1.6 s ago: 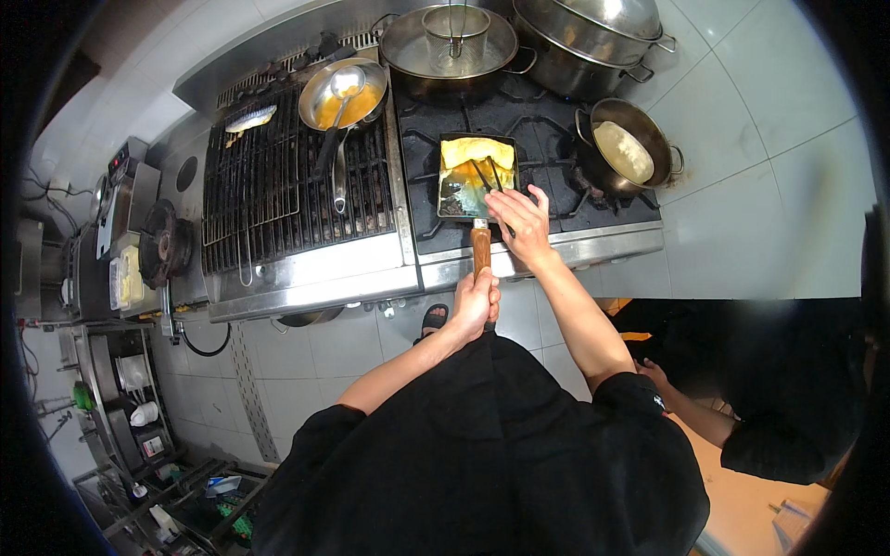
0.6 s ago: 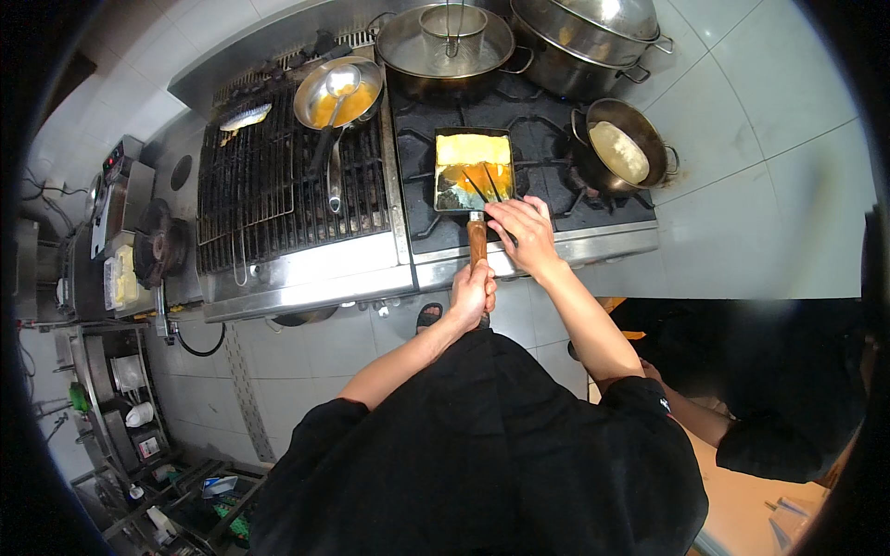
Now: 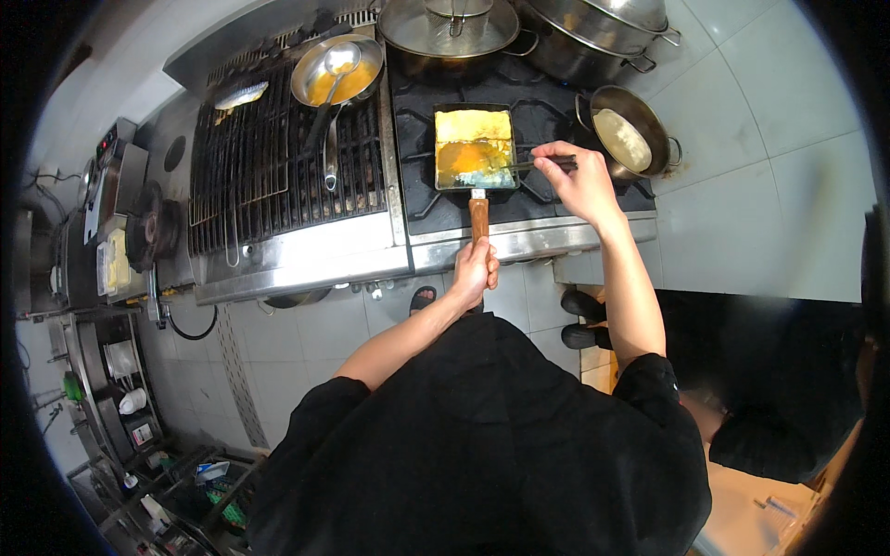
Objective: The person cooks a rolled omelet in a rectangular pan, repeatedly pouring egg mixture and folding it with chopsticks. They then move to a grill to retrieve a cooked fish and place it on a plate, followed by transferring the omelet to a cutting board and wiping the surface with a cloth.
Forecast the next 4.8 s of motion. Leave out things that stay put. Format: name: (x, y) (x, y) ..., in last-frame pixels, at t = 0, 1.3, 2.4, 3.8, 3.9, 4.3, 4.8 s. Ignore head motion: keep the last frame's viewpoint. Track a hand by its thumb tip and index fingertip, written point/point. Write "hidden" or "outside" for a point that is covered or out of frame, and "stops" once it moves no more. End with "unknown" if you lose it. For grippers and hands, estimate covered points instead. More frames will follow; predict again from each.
rectangular pan with wooden handle: (476, 150) (474, 149) (475, 149) (467, 188) (468, 192) (472, 169) (470, 104)
pair of black chopsticks: (526, 165) (520, 95) (572, 197) (556, 153) (551, 157) (560, 145) (564, 149)
yellow rolled omelet: (473, 126) (471, 127) (473, 126) (481, 158) (482, 161) (481, 139) (469, 106)
left hand: (484, 237)/(492, 251) (488, 232)/(495, 247) (482, 235)/(489, 244) (425, 313)/(425, 326) (423, 316)/(423, 330) (433, 316)/(431, 328) (450, 264)/(459, 284)
right hand: (542, 162)/(540, 155) (521, 79)/(522, 77) (586, 201)/(583, 191) (589, 131)/(575, 128) (583, 136)/(569, 133) (599, 127)/(583, 121) (585, 164)/(587, 145)

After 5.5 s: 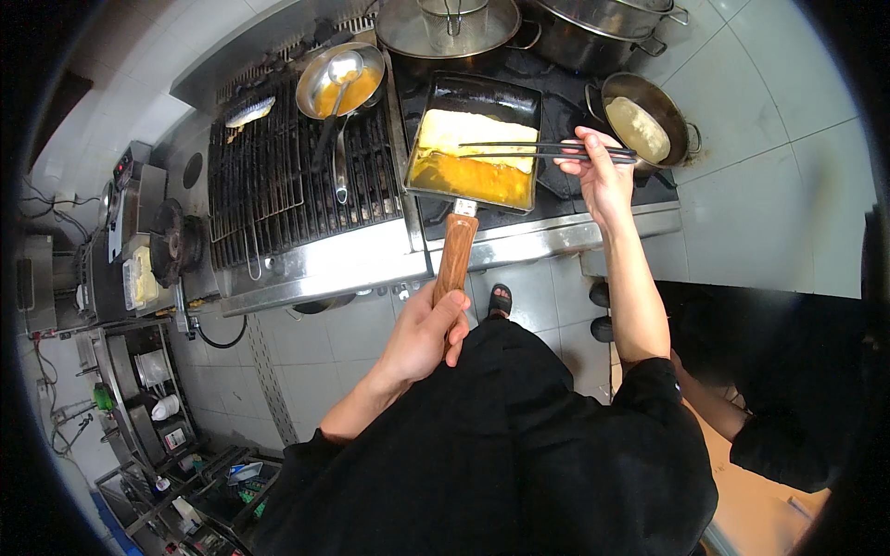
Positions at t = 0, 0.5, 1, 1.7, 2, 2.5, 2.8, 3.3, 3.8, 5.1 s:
rectangular pan with wooden handle: (476, 146) (479, 150) (477, 153) (481, 142) (480, 158) (478, 170) (482, 171) (485, 167) (481, 162) (488, 152)
pair of black chopsticks: (547, 149) (553, 130) (524, 166) (502, 163) (500, 166) (497, 173) (498, 172) (502, 168) (500, 165) (482, 88)
yellow rolled omelet: (477, 138) (485, 117) (484, 118) (483, 105) (483, 123) (480, 140) (483, 141) (486, 137) (482, 133) (482, 128)
left hand: (459, 287)/(467, 304) (461, 298)/(465, 313) (466, 294)/(471, 309) (480, 284)/(484, 297) (479, 276)/(488, 291) (488, 270)/(490, 282) (489, 269)/(492, 280) (491, 265)/(494, 276) (493, 262)/(493, 274) (508, 246)/(518, 250)
right hand: (592, 137)/(576, 131) (596, 119)/(583, 112) (557, 202)/(544, 178) (508, 208)/(492, 186) (514, 203)/(489, 186) (509, 206)/(487, 193) (511, 204)/(489, 190) (516, 199)/(492, 184) (517, 197)/(492, 182) (475, 62)/(483, 60)

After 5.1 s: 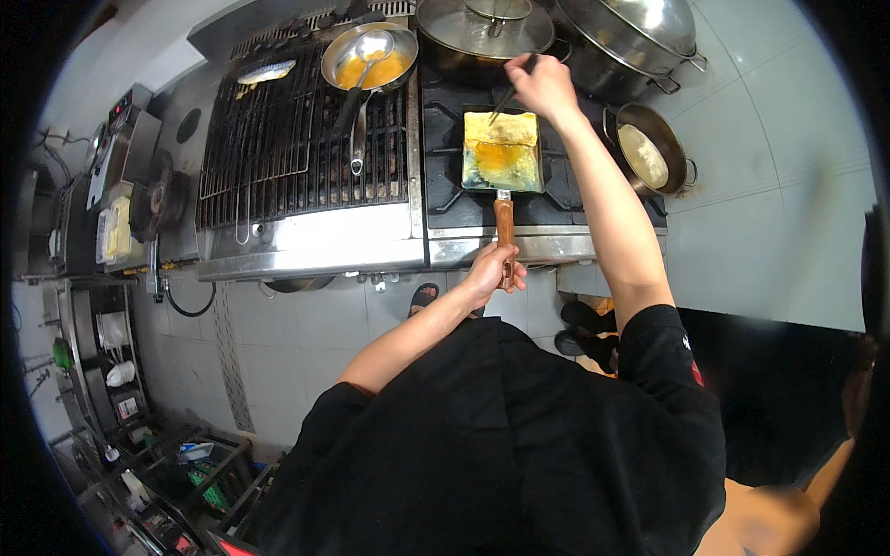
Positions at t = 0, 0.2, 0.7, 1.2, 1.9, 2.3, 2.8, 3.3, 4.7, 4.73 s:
rectangular pan with wooden handle: (502, 153) (500, 155) (500, 154) (501, 154) (501, 152) (502, 150) (503, 151) (500, 159) (502, 189) (503, 186)
pair of black chopsticks: (510, 92) (519, 101) (555, 100) (517, 96) (600, 153) (599, 206) (579, 208) (608, 155) (577, 177) (579, 175)
yellow rolled omelet: (501, 129) (498, 132) (499, 131) (498, 131) (503, 129) (503, 125) (505, 128) (510, 134) (506, 165) (507, 163)
left hand: (508, 245)/(515, 251) (508, 247)/(515, 253) (509, 247)/(514, 252) (504, 246)/(511, 252) (497, 237)/(500, 256) (492, 238)/(496, 256) (494, 236)/(499, 254) (475, 258)/(474, 273) (438, 301)/(434, 321) (439, 301)/(434, 320)
right hand: (510, 66)/(516, 66) (522, 79)/(522, 79) (562, 83)/(559, 81) (514, 75)/(518, 80) (613, 142)/(608, 135) (604, 207)/(605, 196) (584, 215)/(586, 205) (642, 139)/(632, 130) (608, 163)/(596, 159) (610, 160)/(599, 157)

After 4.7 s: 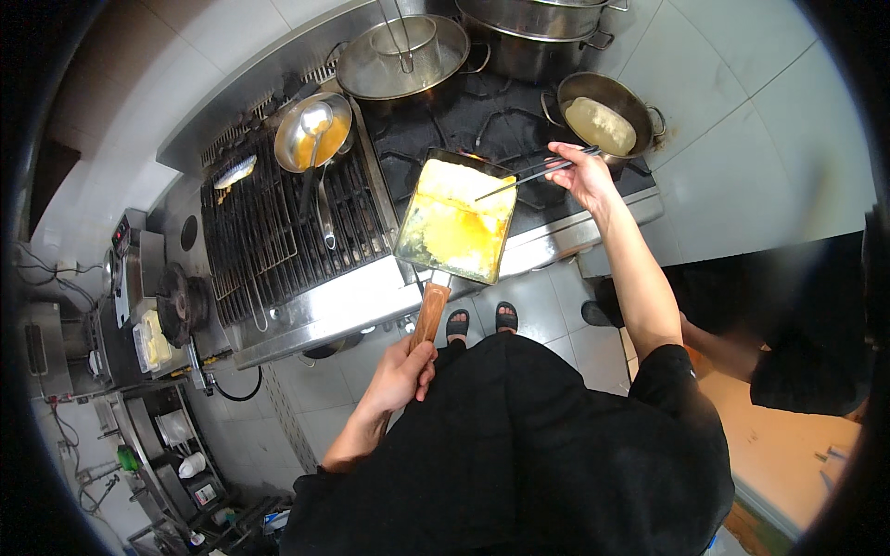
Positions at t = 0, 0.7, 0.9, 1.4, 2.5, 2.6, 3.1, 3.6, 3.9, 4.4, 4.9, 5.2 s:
rectangular pan with wooden handle: (458, 217) (423, 124) (420, 146) (441, 176) (449, 186) (452, 191) (465, 194) (444, 176) (446, 163) (457, 172) (456, 178) (455, 187)
pair of black chopsticks: (538, 171) (533, 148) (547, 153) (512, 165) (531, 142) (527, 143) (511, 139) (551, 141) (567, 140) (503, 200) (474, 194) (475, 197)
yellow rolled omelet: (466, 186) (418, 129) (422, 153) (448, 177) (456, 153) (461, 161) (474, 162) (445, 142) (446, 129) (456, 144) (456, 151) (455, 162)
left hand: (429, 341)/(433, 358) (443, 281)/(465, 295) (439, 280)/(458, 294) (440, 299)/(454, 313) (441, 305)/(455, 321) (439, 304)/(454, 320) (448, 308)/(462, 324) (452, 306)/(457, 318) (455, 293)/(464, 303) (461, 286)/(473, 299) stops
right hand: (563, 145)/(552, 145) (565, 154)/(559, 131) (588, 141)/(574, 119) (546, 141)/(531, 137) (558, 115)/(546, 115) (550, 116)/(539, 117) (523, 116)/(515, 118) (582, 120)/(569, 117) (598, 126)/(583, 121) (511, 220)/(503, 204) (488, 231)/(469, 218) (489, 228)/(469, 216)

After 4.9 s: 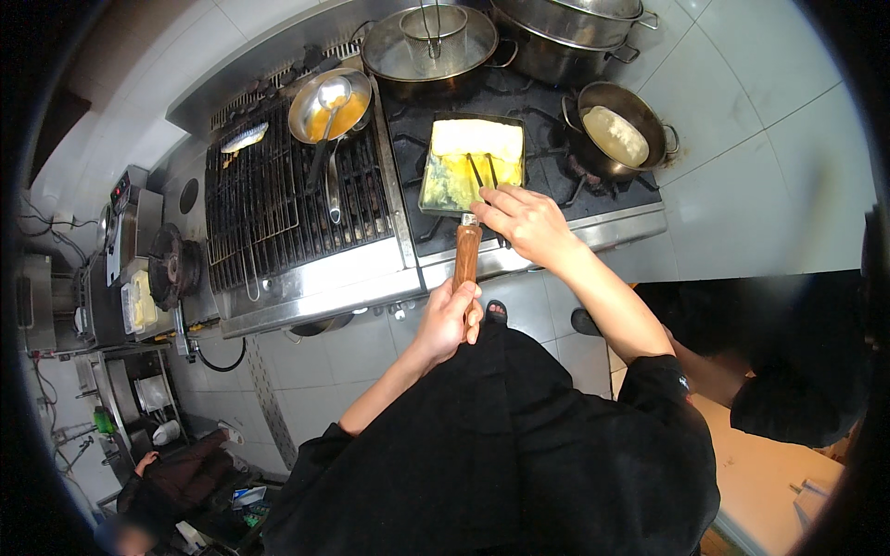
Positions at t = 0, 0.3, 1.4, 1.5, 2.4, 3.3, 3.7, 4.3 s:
pair of black chopsticks: (489, 183) (490, 187) (507, 183) (507, 182) (532, 200) (467, 110) (500, 103) (488, 142)
left hand: (469, 280)/(478, 294) (468, 279)/(476, 295) (469, 291)/(469, 298) (469, 291)/(468, 299) (495, 271)/(491, 273) (496, 280)/(500, 280) (498, 282)/(501, 278) (490, 275)/(494, 272)
right hand: (499, 222)/(482, 206) (500, 219)/(482, 204) (512, 197)/(508, 181) (511, 195)/(508, 180) (532, 218)/(532, 203) (456, 84)/(465, 84) (499, 83)/(501, 81) (486, 141)/(486, 136)

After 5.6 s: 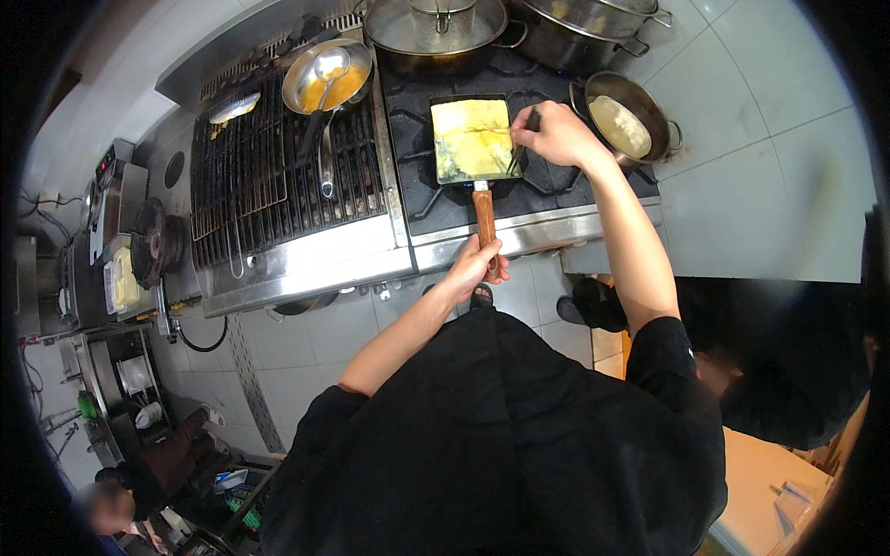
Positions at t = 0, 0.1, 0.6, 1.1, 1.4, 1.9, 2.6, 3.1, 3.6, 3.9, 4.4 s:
rectangular pan with wooden handle: (474, 140) (475, 141) (474, 145) (470, 176) (476, 178) (478, 191) (482, 84) (479, 100) (481, 142) (483, 148) (483, 139)
pair of black chopsticks: (521, 143) (529, 140) (577, 133) (586, 140) (583, 142) (565, 160) (625, 124) (595, 161) (594, 146) (565, 123) (559, 131)
yellow rolled omelet: (470, 118) (471, 117) (474, 122) (481, 143) (488, 145) (487, 162) (490, 66) (478, 113) (481, 153) (484, 161) (483, 147)
left hand: (497, 239)/(497, 245) (493, 236)/(494, 244) (481, 237)/(483, 249) (444, 299)/(447, 305) (442, 306)/(438, 316) (428, 315)/(426, 326) (464, 276)/(474, 286) (469, 253)/(483, 268) (457, 282)/(456, 294) (461, 293)/(461, 300) (483, 240)/(484, 251)
right hand: (521, 133)/(523, 128) (531, 132)/(531, 126) (593, 113)/(583, 106) (618, 117)/(606, 109) (615, 119)/(602, 112) (596, 140)/(583, 135) (664, 136)/(664, 115) (627, 172)/(628, 153) (623, 137)/(609, 123) (566, 115)/(556, 104) (566, 109)/(559, 103)

